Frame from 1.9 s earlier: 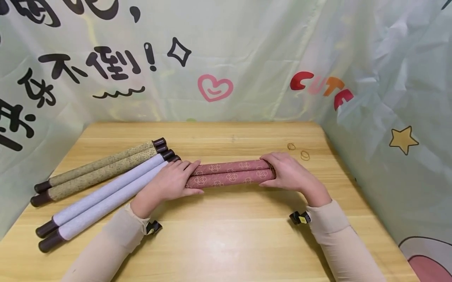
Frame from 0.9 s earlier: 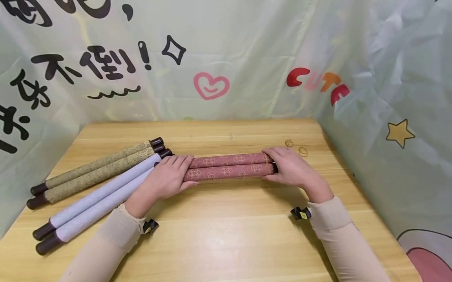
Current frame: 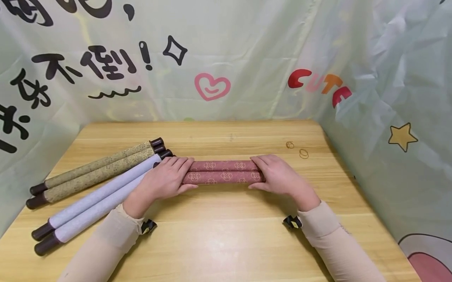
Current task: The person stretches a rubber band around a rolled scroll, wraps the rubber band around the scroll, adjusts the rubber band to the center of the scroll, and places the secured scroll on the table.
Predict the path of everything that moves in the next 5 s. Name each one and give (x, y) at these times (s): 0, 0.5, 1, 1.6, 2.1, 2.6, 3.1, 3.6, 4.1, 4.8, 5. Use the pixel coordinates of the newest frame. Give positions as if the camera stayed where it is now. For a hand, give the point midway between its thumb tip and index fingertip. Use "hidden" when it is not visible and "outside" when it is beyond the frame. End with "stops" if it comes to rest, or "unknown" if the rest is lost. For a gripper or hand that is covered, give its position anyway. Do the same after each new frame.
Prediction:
thin yellow rubber band: (265, 166) (263, 167) (263, 166) (261, 167) (259, 168) (260, 169) (258, 170) (257, 173) (255, 171) stops
right hand: (255, 172) (267, 170) (262, 169) (253, 175) (262, 172) (259, 171) (256, 173) (253, 176) (258, 173) (254, 173) (254, 173)

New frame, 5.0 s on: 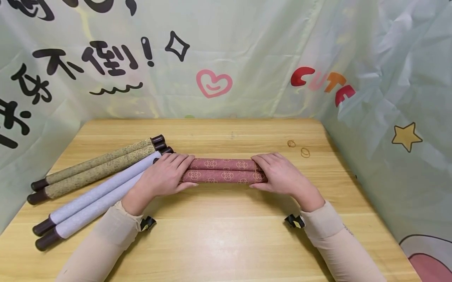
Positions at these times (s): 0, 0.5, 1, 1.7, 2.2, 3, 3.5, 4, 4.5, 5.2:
right hand: (255, 172) (255, 172) (253, 174) (257, 173) (252, 174) (256, 173) (254, 173) (247, 177) (253, 175) (252, 174)

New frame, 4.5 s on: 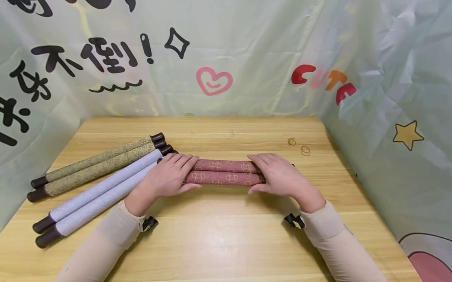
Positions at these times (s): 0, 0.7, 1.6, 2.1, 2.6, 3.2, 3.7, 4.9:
thin yellow rubber band: (250, 173) (250, 172) (249, 177) (248, 176) (247, 174) (245, 179) (244, 174) (240, 175)
right hand: (253, 174) (252, 173) (244, 178) (245, 177) (249, 174) (239, 178) (246, 176) (241, 177)

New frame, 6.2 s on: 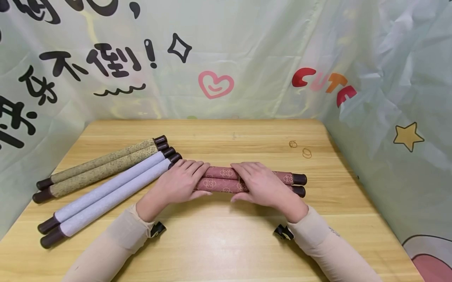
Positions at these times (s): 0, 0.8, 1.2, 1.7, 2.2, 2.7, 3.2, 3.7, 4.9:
red patterned rolled scroll: (236, 180) (230, 173) (228, 171) (230, 163) (231, 151) (231, 142) (230, 136) (228, 139) (227, 140)
thin yellow rubber band: (239, 182) (232, 173) (231, 171) (231, 163) (232, 151) (232, 142) (231, 136) (229, 139) (229, 140)
left hand: (212, 179) (206, 174) (205, 173) (207, 163) (210, 151) (212, 141) (213, 135) stops
right hand: (235, 182) (251, 173) (254, 173) (253, 164) (255, 152) (253, 143) (251, 136) (248, 138) (263, 137)

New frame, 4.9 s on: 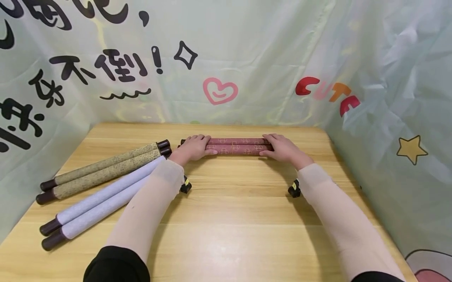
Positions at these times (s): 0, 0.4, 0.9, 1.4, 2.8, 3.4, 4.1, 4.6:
thin yellow rubber band: (296, 151) (296, 151) (296, 151) (294, 151) (267, 153) (244, 156) (237, 160) (235, 161)
left hand: (217, 144) (217, 144) (217, 145) (217, 147) (240, 154) (245, 156) (241, 159) (238, 158)
right hand: (266, 144) (283, 142) (297, 147) (300, 152) (271, 150) (250, 153) (242, 157) (245, 158)

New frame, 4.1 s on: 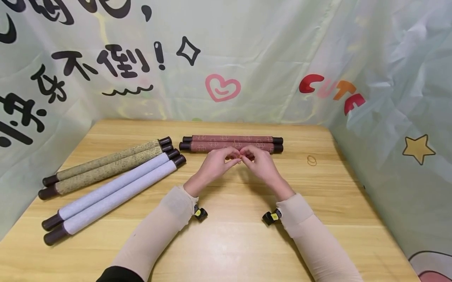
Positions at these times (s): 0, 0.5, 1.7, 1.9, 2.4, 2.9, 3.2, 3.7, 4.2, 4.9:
thin yellow rubber band: (240, 157) (237, 158) (242, 145) (243, 147) (240, 160) (241, 159) (238, 164) (236, 163) (241, 163) (245, 159)
left hand: (244, 157) (240, 156) (233, 147) (235, 151) (245, 157) (243, 157) (243, 158) stops
right hand: (244, 155) (248, 156) (261, 144) (260, 145) (248, 154) (246, 156) (246, 160) (245, 160) (248, 158) (256, 154)

